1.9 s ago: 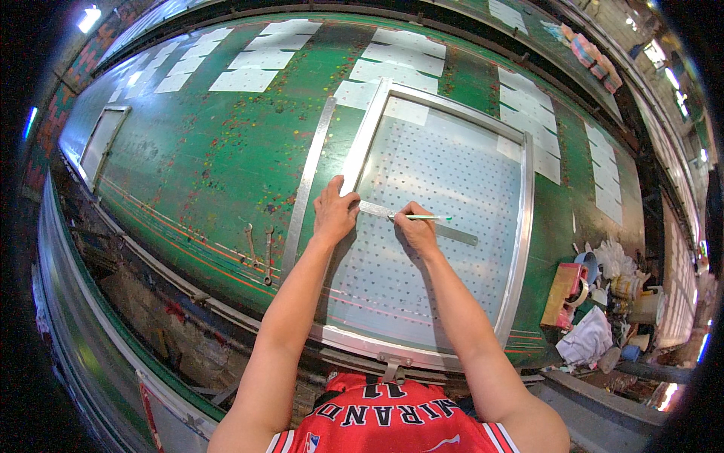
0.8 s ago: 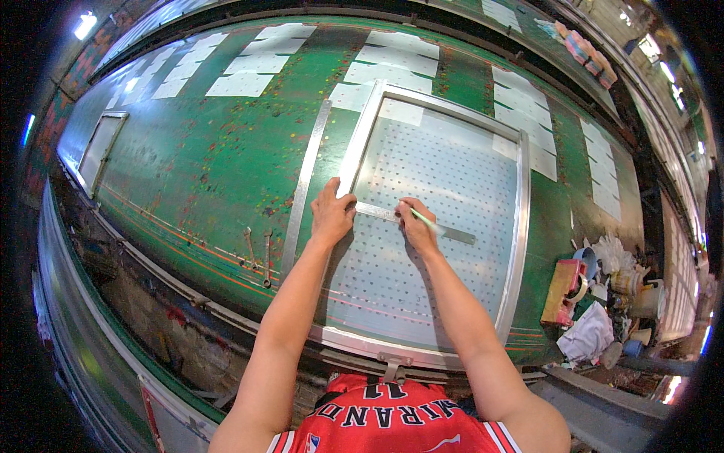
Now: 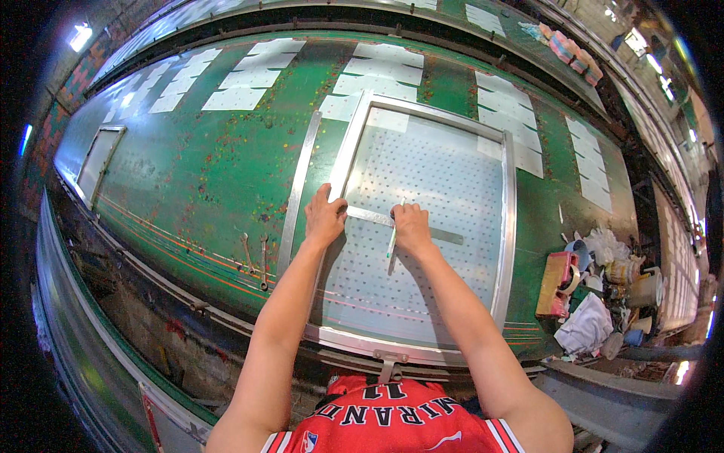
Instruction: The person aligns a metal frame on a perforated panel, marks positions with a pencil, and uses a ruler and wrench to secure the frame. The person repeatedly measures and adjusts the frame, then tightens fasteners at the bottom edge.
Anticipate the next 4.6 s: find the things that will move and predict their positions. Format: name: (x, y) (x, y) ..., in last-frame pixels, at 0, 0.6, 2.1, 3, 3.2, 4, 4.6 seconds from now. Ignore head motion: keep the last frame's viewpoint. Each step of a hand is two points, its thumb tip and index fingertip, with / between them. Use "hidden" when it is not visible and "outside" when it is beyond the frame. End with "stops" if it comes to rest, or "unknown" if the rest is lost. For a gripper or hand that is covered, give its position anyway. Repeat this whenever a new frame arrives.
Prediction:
short steel ruler: (406, 224) (405, 224) (413, 234) (419, 234) (424, 253) (429, 237) (429, 240)
pale green pencil: (394, 234) (393, 238) (404, 246) (485, 275) (495, 275) (487, 267) (488, 267)
left hand: (344, 216)/(344, 205) (343, 217)/(344, 203) (348, 218)/(342, 204) (394, 256)/(390, 240) (400, 257)/(407, 247) (414, 241)/(422, 231) (417, 245)/(426, 234)
right hand: (399, 227)/(395, 215) (396, 225)/(393, 216) (414, 234)/(410, 226) (488, 259)/(495, 253) (496, 262)/(502, 252) (486, 256)/(487, 247) (487, 256)/(487, 249)

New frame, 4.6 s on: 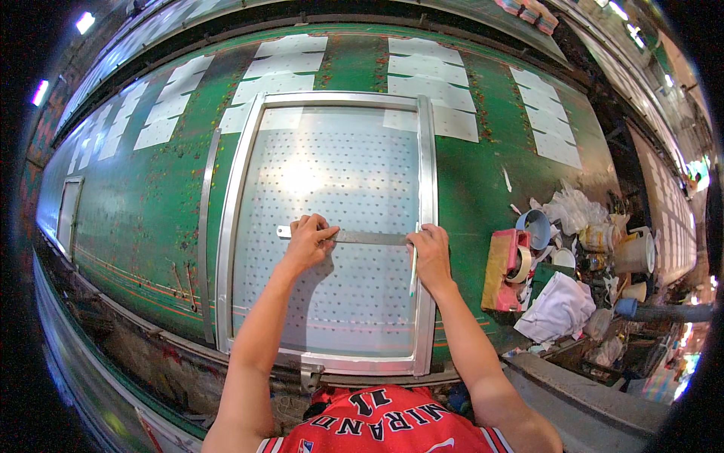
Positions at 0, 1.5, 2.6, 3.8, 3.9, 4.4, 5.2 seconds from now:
pale green pencil: (414, 259) (415, 260) (415, 256) (436, 270) stops
left hand: (330, 245)/(337, 232) (328, 244)/(336, 234) (306, 240)/(304, 222) (237, 252)/(219, 241) stops
right hand: (412, 247)/(410, 238) (413, 248)/(412, 236) (416, 244)/(412, 234) (420, 266)/(438, 248) stops

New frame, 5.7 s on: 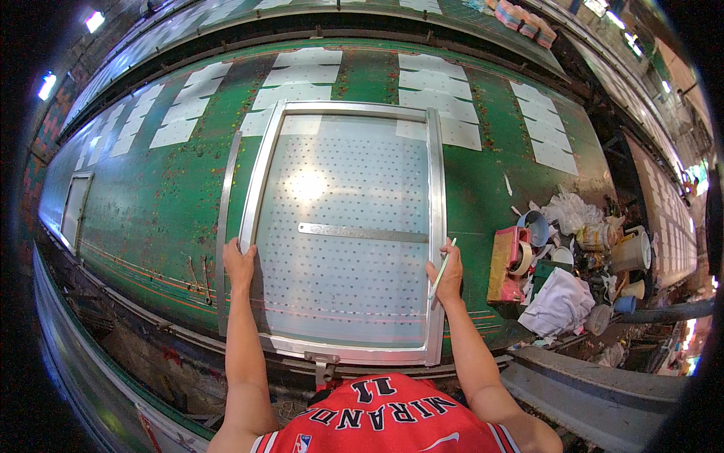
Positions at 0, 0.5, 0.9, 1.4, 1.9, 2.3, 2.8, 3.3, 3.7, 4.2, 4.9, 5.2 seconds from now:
short steel ruler: (363, 232) (363, 232) (363, 232) (363, 232) (363, 232) (363, 232) (363, 232) (363, 232) (363, 231) (362, 231) (468, 223) (471, 239)
pale green pencil: (442, 267) (443, 267) (443, 267) (443, 267) (443, 266) (443, 266) (441, 266) (412, 250) (411, 248) (406, 246) (453, 271) (458, 282)
right hand: (431, 264)/(444, 249) (431, 264)/(443, 249) (431, 264)/(443, 249) (431, 264)/(444, 250) (431, 264)/(444, 249) (431, 264)/(444, 249) (432, 259)/(443, 244) (409, 244)/(410, 231) (413, 239)/(409, 229) (410, 237)/(406, 229) (465, 266)/(468, 264) (471, 273)/(474, 268)

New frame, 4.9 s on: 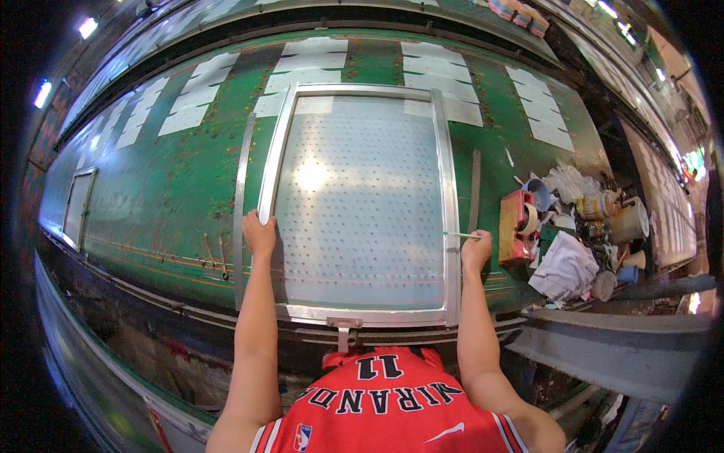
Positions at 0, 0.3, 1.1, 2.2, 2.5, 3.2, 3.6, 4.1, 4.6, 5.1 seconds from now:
short steel ruler: (475, 193) (479, 207) stops
pale green pencil: (465, 236) (470, 244) (492, 264) stops
left hand: (273, 218)/(255, 211) (273, 219)/(256, 210) (275, 221)/(258, 211) (332, 323)/(336, 316) (332, 323)/(334, 317) (275, 249)/(254, 234) (274, 245)/(258, 239) stops
right hand: (474, 234)/(477, 232) (480, 239)/(483, 235) (392, 289)/(394, 285) (360, 316)/(365, 315) (361, 317)/(365, 316) (453, 266)/(472, 261) stops

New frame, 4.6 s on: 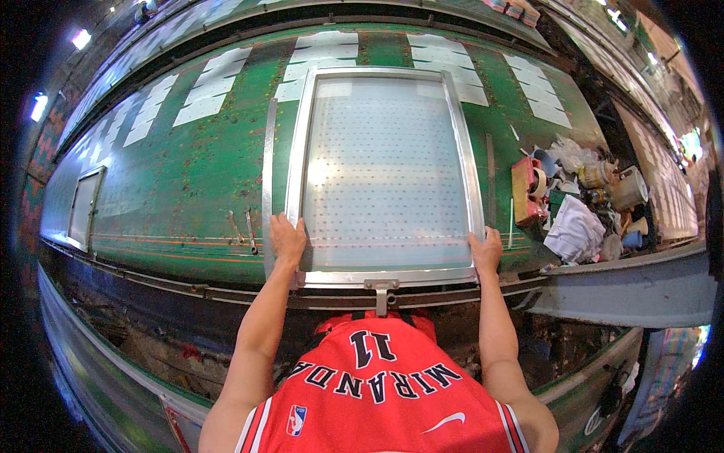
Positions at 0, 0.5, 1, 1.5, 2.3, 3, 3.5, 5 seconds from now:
left hand: (299, 221)/(283, 216) (300, 221)/(284, 216) (300, 221)/(284, 216) (300, 219)/(284, 215) (300, 219)/(285, 215) (300, 220)/(285, 215) (300, 223)/(285, 217) (363, 294)/(369, 285)
right hand: (470, 234)/(485, 228) (471, 235)/(485, 227) (374, 314)/(395, 317) (375, 312)/(389, 316) (462, 260)/(468, 263) (470, 239)/(485, 232) (474, 233)/(485, 230) (401, 294)/(396, 283)

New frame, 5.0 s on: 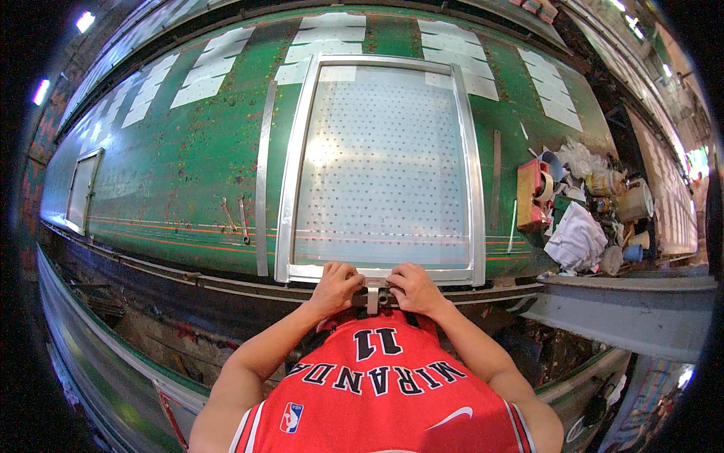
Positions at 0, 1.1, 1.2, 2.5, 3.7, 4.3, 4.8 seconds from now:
left hand: (356, 288)/(362, 280) (357, 290)/(365, 280) (357, 290)/(364, 280) (356, 293)/(366, 280) (345, 287)/(350, 261) stops
right hand: (394, 292)/(390, 280) (388, 289)/(388, 282) (387, 290)/(388, 282) (392, 287)/(394, 283) (362, 285)/(366, 281) stops

